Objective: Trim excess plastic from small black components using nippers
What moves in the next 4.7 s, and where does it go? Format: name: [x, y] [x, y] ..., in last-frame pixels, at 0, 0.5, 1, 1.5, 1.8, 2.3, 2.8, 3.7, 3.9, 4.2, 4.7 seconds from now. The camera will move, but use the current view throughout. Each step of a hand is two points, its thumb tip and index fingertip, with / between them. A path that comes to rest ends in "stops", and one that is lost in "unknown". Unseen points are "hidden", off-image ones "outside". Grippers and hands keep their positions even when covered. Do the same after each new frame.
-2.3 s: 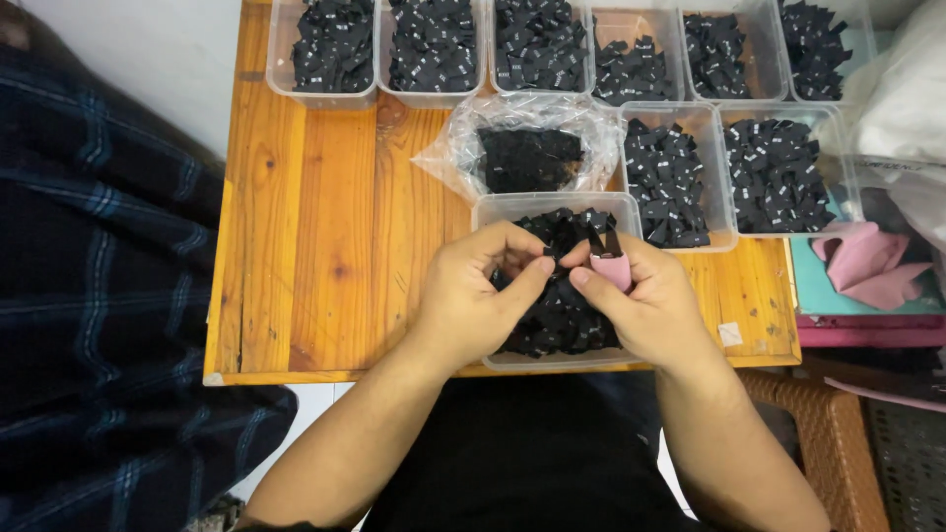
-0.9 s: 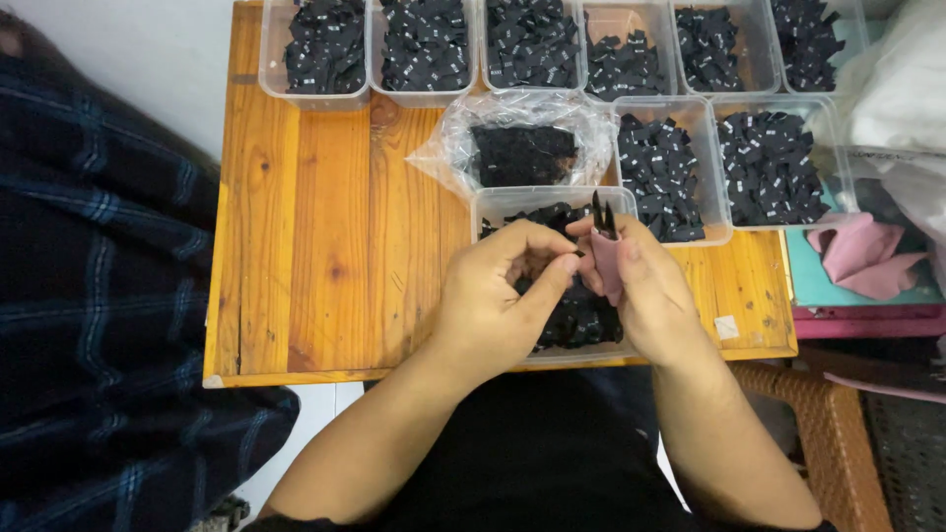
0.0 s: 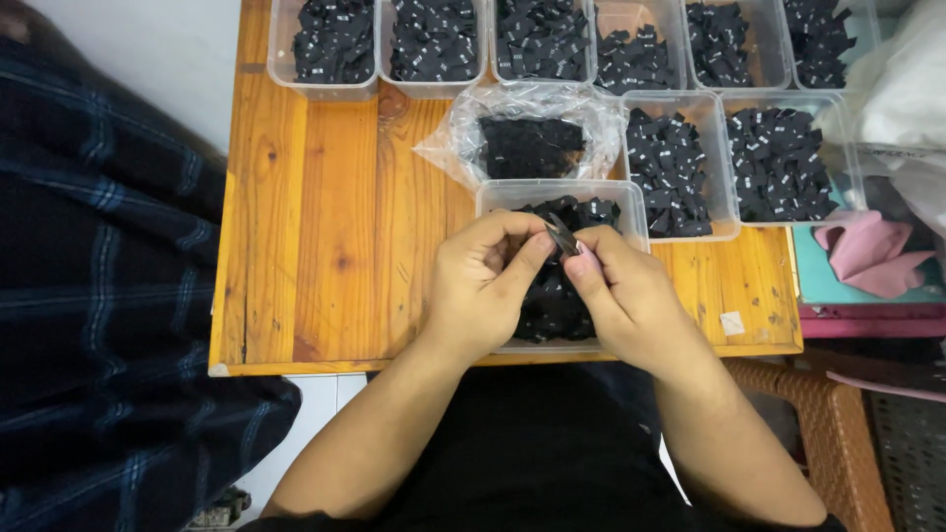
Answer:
pink-handled nippers: [572, 245] [573, 251] [573, 253] [590, 239] [592, 239] [595, 245] [597, 258] [611, 255] stops
small black label: [545, 231] [545, 234] [544, 236] [542, 230] [517, 254] hidden hidden hidden hidden hidden hidden
left hand: [547, 234]/[553, 233] [546, 236]/[552, 242] [547, 238]/[554, 244] [540, 235]/[556, 214] [505, 224]/[540, 197] [535, 242]/[564, 231] [497, 281]/[523, 251] [543, 255]/[535, 205] [549, 252]/[540, 205] [554, 259]/[550, 220] [550, 254]/[542, 218]
right hand: [574, 255]/[562, 252] [573, 261]/[566, 261] [574, 260]/[566, 265] [600, 247]/[577, 261] [600, 247]/[576, 259] [598, 253]/[575, 257] [586, 263]/[566, 257] [579, 258]/[577, 239] [569, 266]/[568, 251] [572, 267]/[568, 265] [570, 273]/[568, 271]

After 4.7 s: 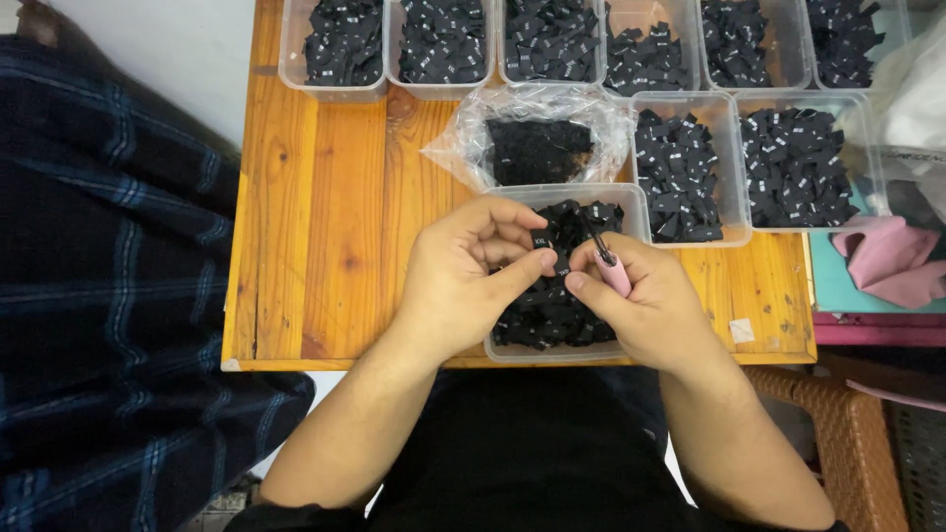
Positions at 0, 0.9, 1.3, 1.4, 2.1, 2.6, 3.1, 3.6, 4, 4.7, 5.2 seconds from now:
pink-handled nippers: [609, 263] [628, 266] [630, 270] [628, 270] [631, 245] [636, 250] [641, 251] [637, 248] [636, 246] [612, 258] [578, 274]
small black label marked XXL: [541, 241] [513, 201] [513, 205] [511, 202] [564, 248] [566, 257] [570, 258] [568, 257] [567, 254] [545, 252] [540, 255]
left hand: [548, 257]/[541, 220] [506, 200]/[507, 169] [513, 210]/[511, 174] [515, 213]/[506, 168] [553, 247]/[551, 233] [554, 257]/[560, 243] [556, 260]/[567, 248] [554, 262]/[560, 246] [556, 261]/[558, 244] [544, 256]/[552, 251] [539, 260]/[549, 259]
right hand: [570, 276]/[567, 274] [589, 271]/[585, 270] [589, 272]/[588, 269] [588, 273]/[586, 270] [577, 253]/[579, 237] [568, 252]/[573, 244] [576, 254]/[578, 248] [575, 248]/[578, 246] [578, 248]/[579, 240] [625, 253]/[568, 249] [583, 282]/[564, 283]

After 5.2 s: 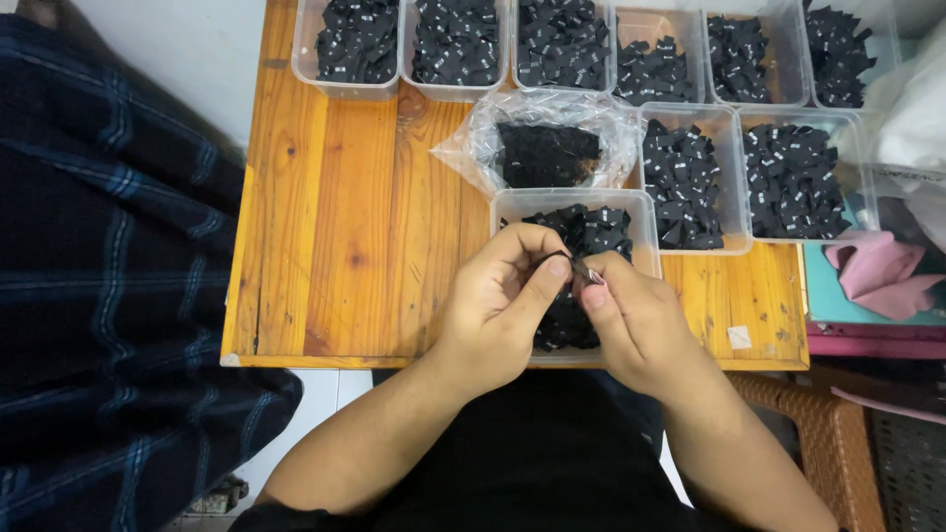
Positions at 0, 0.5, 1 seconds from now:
pink-handled nippers: [590, 276] [589, 271] [577, 244]
small black label marked XXL: [559, 256] [561, 250] [553, 223]
left hand: [557, 260]/[567, 260] [566, 254]/[571, 250] [555, 228]/[556, 226]
right hand: [596, 284]/[574, 285] [594, 275]/[573, 281] [586, 245]/[569, 262]

